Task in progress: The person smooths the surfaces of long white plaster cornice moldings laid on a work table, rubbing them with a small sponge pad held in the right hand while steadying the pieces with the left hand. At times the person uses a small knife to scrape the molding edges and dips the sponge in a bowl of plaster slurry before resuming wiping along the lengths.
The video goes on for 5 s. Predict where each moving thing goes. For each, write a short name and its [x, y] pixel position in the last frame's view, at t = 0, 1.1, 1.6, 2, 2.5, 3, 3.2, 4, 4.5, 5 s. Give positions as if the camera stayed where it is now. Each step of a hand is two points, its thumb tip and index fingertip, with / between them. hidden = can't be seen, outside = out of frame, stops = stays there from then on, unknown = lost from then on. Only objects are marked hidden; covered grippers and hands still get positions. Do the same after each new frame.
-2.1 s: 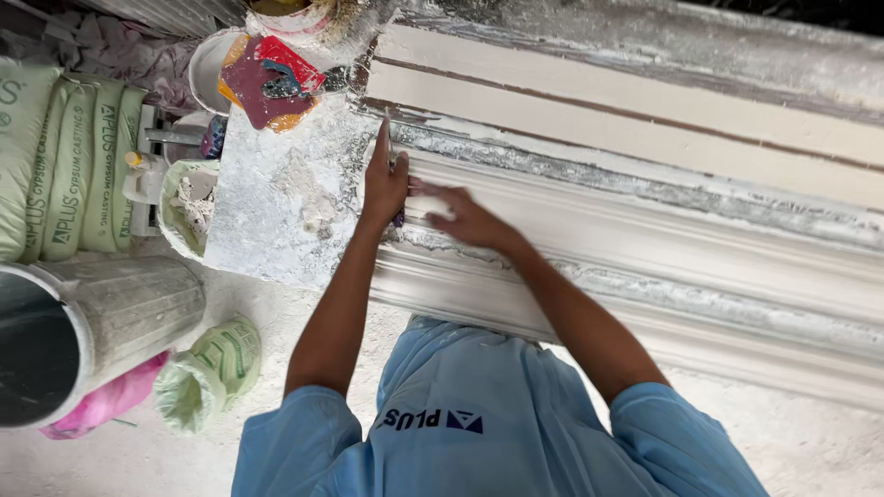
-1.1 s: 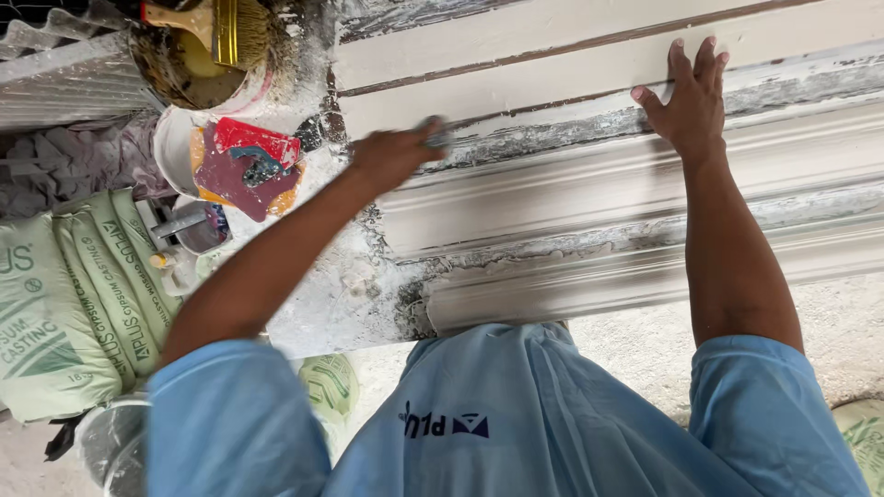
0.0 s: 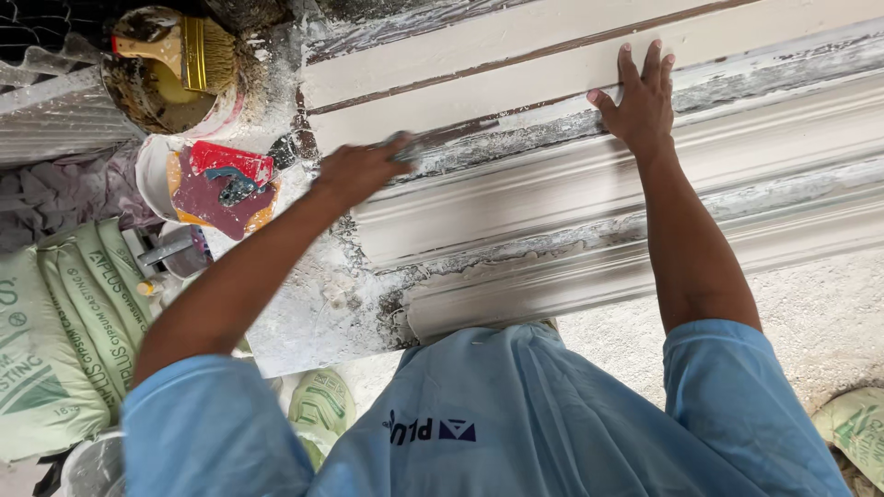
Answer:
small metal scraper with purple handle: [398, 150] [455, 135] [505, 118] [567, 95] [519, 128] [484, 135] [595, 111] [619, 93] [702, 71] [422, 148]
left hand: [408, 170]/[411, 141] [457, 160]/[471, 136] [500, 145]/[519, 129] [576, 121]/[570, 89] [509, 150]/[540, 145] [479, 158]/[510, 152] [580, 131]/[608, 127] [616, 119]/[627, 117] [693, 92]/[698, 96] [409, 176]/[441, 160]
right hand: [585, 93]/[625, 40] [661, 65]/[677, 30] [723, 61]/[763, 7] [724, 57]/outside [721, 67]/[765, 12] [722, 69]/[765, 16] [726, 71]/[768, 18] [726, 70]/[770, 16] [729, 66]/[772, 9] [727, 66]/[765, 8]

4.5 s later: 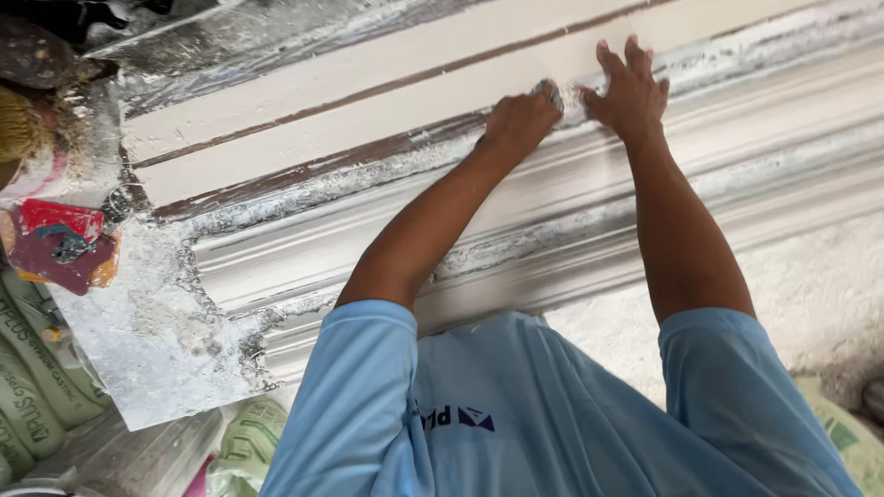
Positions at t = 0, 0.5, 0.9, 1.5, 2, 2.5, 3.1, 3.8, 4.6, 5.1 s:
small metal scraper with purple handle: [544, 99] [283, 186] [398, 148] [490, 116] [517, 110] [542, 101] [506, 107] [557, 92] [563, 93] [634, 63]
left hand: [539, 119]/[547, 122] [273, 215]/[305, 197] [390, 167]/[420, 162] [485, 138]/[498, 134] [502, 132]/[528, 127] [540, 127]/[562, 117] [495, 128]/[520, 126] [545, 114]/[569, 109] [556, 107]/[579, 110] [621, 85]/[644, 87]
right hand: [573, 92]/[603, 38] [575, 92]/[601, 36] [569, 88]/[597, 36] [617, 70]/[620, 42] [687, 53]/outside [693, 60]/outside [693, 60]/outside [694, 62]/outside [683, 61]/outside [692, 52]/[702, 10]

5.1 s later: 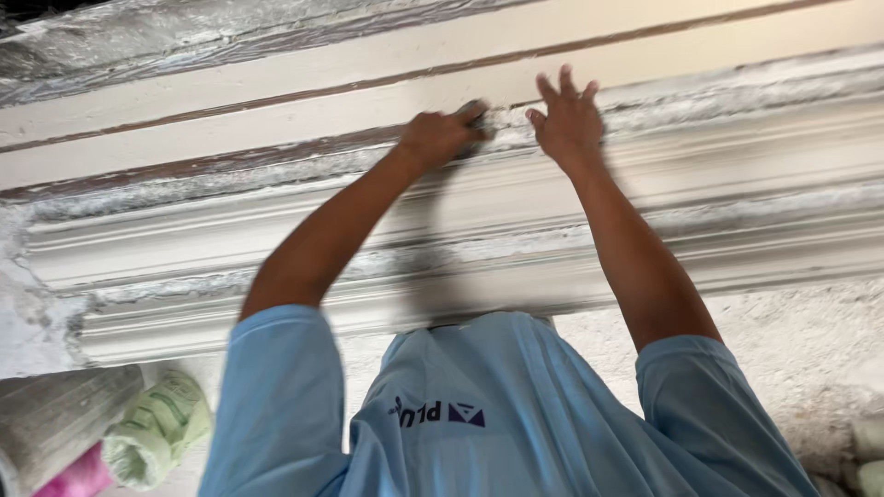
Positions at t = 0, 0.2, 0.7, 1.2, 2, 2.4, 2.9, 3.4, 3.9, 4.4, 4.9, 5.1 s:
small metal scraper with purple handle: [471, 121] [387, 146] [395, 144] [373, 144] [454, 133] [488, 128] [506, 122] [496, 125] [493, 129] [525, 119] [503, 116] [629, 103]
left hand: [457, 139]/[483, 144] [371, 166]/[410, 159] [389, 164]/[424, 151] [360, 161]/[400, 149] [425, 146]/[465, 147] [472, 143]/[504, 145] [489, 137]/[522, 141] [479, 138]/[508, 145] [472, 141]/[514, 142] [510, 135]/[547, 131] [495, 134]/[527, 129] [611, 116]/[645, 121]
right hand: [530, 118]/[544, 79] [602, 104]/[616, 68] [644, 109]/[676, 51] [648, 109]/[681, 50] [663, 109]/[698, 47] [659, 106]/[697, 42] [654, 107]/[691, 42] [646, 103]/[680, 43] [694, 88]/[700, 52] [709, 82]/[739, 27] [710, 87]/[740, 33] [714, 87]/[746, 32]

